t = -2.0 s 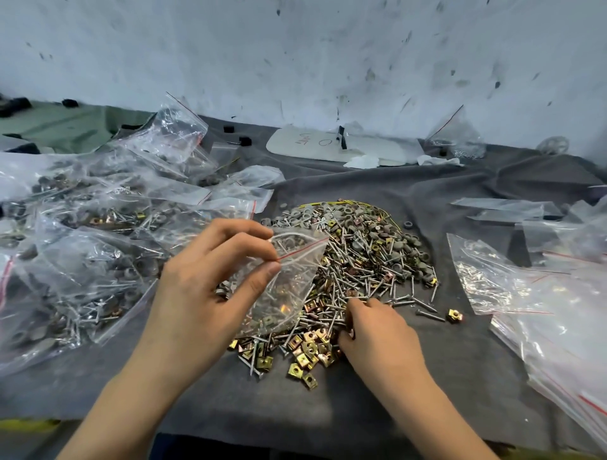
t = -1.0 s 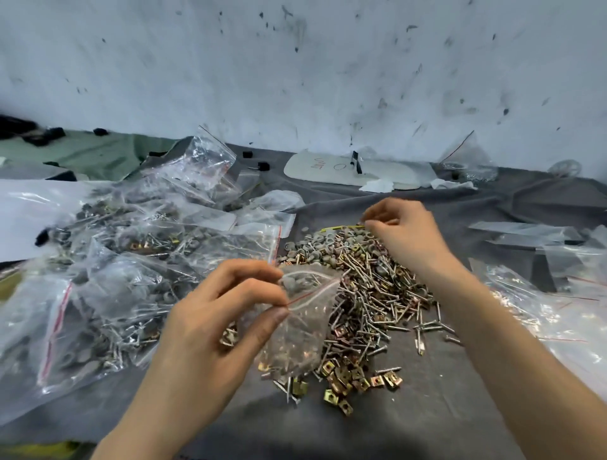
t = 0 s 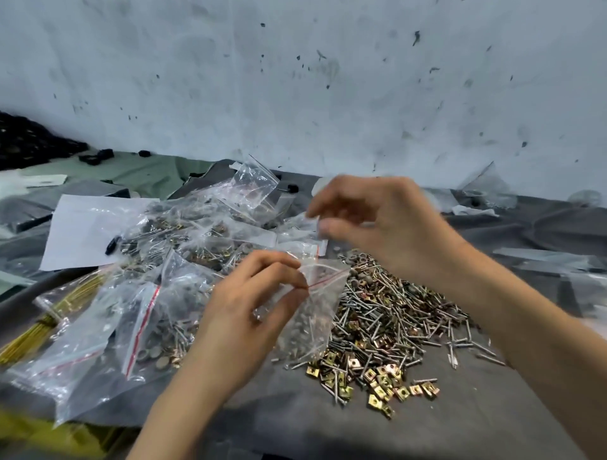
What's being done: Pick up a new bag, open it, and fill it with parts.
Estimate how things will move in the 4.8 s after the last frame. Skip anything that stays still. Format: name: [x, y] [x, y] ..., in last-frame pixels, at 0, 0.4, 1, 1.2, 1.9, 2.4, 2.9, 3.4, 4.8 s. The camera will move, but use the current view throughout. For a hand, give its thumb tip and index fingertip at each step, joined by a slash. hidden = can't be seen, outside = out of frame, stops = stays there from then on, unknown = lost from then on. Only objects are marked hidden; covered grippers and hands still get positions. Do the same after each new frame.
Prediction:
clear zip bag with red strip: [305, 313] [335, 303] [316, 246] [323, 269] [311, 263] [310, 264] [321, 268] [308, 260] [302, 260]
left hand: [311, 285]/[309, 290] [329, 289]/[327, 289] [319, 226]/[315, 228] [323, 241]/[323, 241] [306, 242]/[312, 242] [304, 240]/[310, 238] [319, 246]/[323, 247] [301, 238]/[307, 238] [295, 239]/[301, 238]
right hand: [312, 230]/[303, 218] [421, 302]/[416, 296] [347, 280]/[344, 276] [370, 239]/[367, 234] [347, 244]/[340, 243] [336, 282]/[334, 278] [331, 231]/[332, 225] [325, 291]/[324, 286] [325, 298]/[324, 294]

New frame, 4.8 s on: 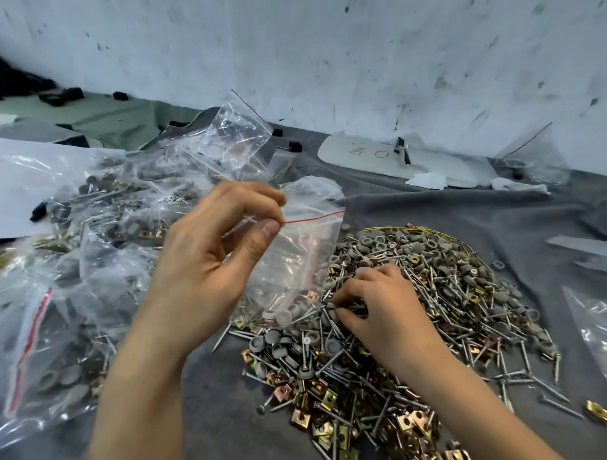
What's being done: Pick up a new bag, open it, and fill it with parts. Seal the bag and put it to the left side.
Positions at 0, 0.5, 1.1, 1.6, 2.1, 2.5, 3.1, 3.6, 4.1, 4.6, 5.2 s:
clear zip bag with red strip: [289, 261] [310, 268] [299, 263] [319, 272] [313, 264] [315, 270] [333, 275] [336, 278] [341, 275] [336, 282] [332, 287]
grey plastic cap: [332, 306] [339, 205] hidden hidden hidden hidden hidden hidden hidden hidden hidden
grey plastic cap: hidden hidden [334, 320] [350, 210] hidden hidden hidden hidden hidden hidden hidden
left hand: [279, 222]/[290, 221] [302, 228]/[313, 231] [287, 224]/[298, 225] [320, 231]/[330, 230] [294, 219]/[286, 155] [300, 229]/[278, 134] [348, 244]/[349, 246] [352, 237]/[356, 243] [352, 236]/[359, 238] [362, 254]/[362, 249] [355, 255]/[349, 262]
right hand: [327, 303]/[325, 295] [339, 203]/[332, 186] [331, 314]/[326, 308] [346, 205]/[354, 205] [365, 248]/[368, 205] [361, 258]/[360, 208] [345, 256]/[348, 252] [340, 259]/[346, 258] [363, 267]/[358, 264] [352, 275]/[354, 265] [347, 280]/[352, 279]

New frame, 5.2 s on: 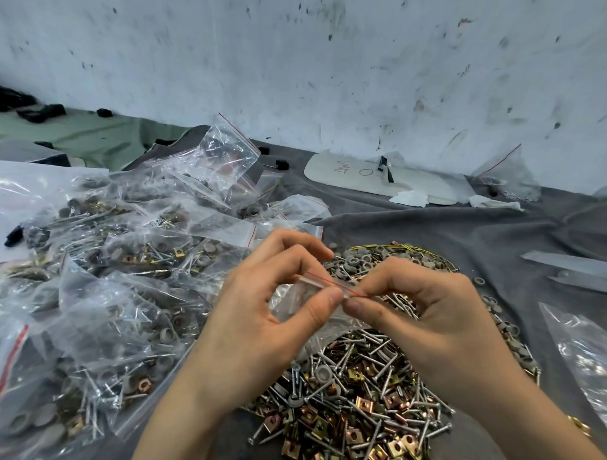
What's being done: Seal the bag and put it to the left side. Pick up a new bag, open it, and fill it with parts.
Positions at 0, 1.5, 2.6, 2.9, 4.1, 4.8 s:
clear zip bag with red strip: [321, 318] [308, 327] [290, 250] [279, 256] [277, 276] [277, 276]
clear zip bag with red strip: [577, 349] [577, 349] [577, 349] [577, 349] [577, 349] outside
left hand: [343, 286]/[337, 292] [335, 304]/[334, 297] [307, 277]/[275, 227] [281, 276]/[261, 216] [333, 281]/[335, 230] [389, 341]/[410, 325]
right hand: [335, 310]/[340, 308] [333, 311]/[330, 320] [316, 262]/[308, 270] [296, 274]/[296, 270] [479, 294]/[470, 299] [549, 375]/[581, 371]

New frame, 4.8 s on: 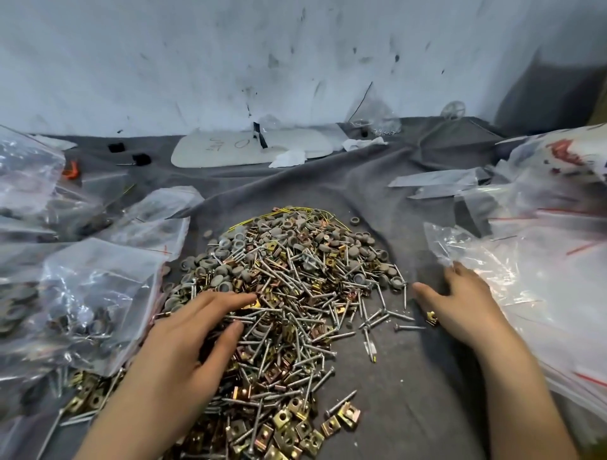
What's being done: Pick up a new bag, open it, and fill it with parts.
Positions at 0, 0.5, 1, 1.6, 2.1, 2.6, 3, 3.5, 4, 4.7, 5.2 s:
clear zip bag with red strip: [471, 266] [288, 288] [257, 296] [225, 302] [253, 355] [279, 406] [258, 400] [245, 343] [254, 344] [269, 345] [261, 355]
silver screw: hidden hidden [395, 317] [395, 317] [361, 307] [321, 296] [282, 285] hidden hidden hidden hidden
silver screw: hidden hidden hidden hidden hidden hidden hidden [335, 335] [326, 309] [309, 256] hidden
left hand: [246, 321]/[263, 297] [301, 356]/[302, 282] [270, 315]/[266, 312] [254, 320]/[273, 294] unknown
right hand: [413, 284]/[438, 269] [330, 286]/[326, 252] [271, 312]/[277, 258] [285, 291]/[263, 290] [317, 299]/[301, 299] [387, 311]/[392, 312] [285, 270]/[291, 256] [321, 264]/[323, 265] [326, 331]/[321, 328] [313, 273]/[324, 267] [305, 275]/[290, 249]

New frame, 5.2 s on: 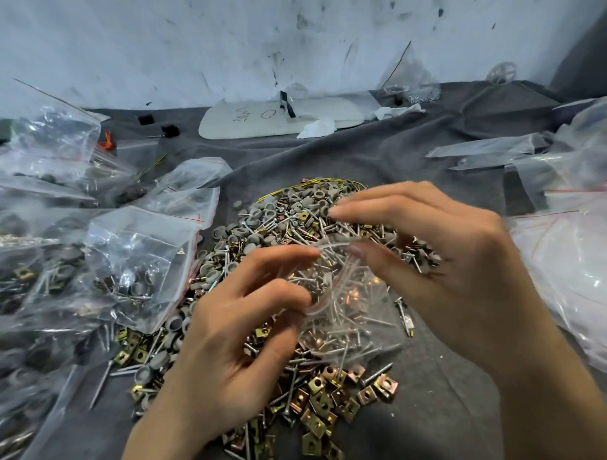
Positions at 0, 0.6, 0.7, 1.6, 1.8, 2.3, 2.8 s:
clear zip bag with red strip: [340, 304] [312, 276] [312, 276] [319, 276] [306, 281] [298, 277] [298, 278]
left hand: [301, 308]/[320, 283] [254, 271]/[271, 273] [254, 272]/[272, 272] [267, 271]/[284, 269] [251, 262]/[269, 262] [236, 256]/[253, 256] [238, 257]/[255, 258]
right hand: [350, 239]/[333, 211] [371, 328]/[382, 318] [374, 313]/[380, 310] [373, 234]/[372, 235] [346, 322]/[363, 316] [353, 338]/[363, 328] [369, 333]/[365, 322]

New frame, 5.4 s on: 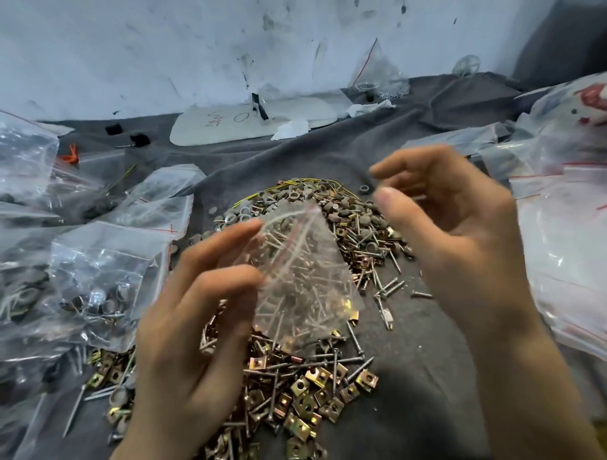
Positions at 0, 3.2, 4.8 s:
left hand: [244, 286]/[265, 275] [251, 283]/[269, 279] [267, 287]/[285, 286]
right hand: [368, 194]/[370, 181] [352, 227]/[333, 220] [345, 182]/[348, 185]

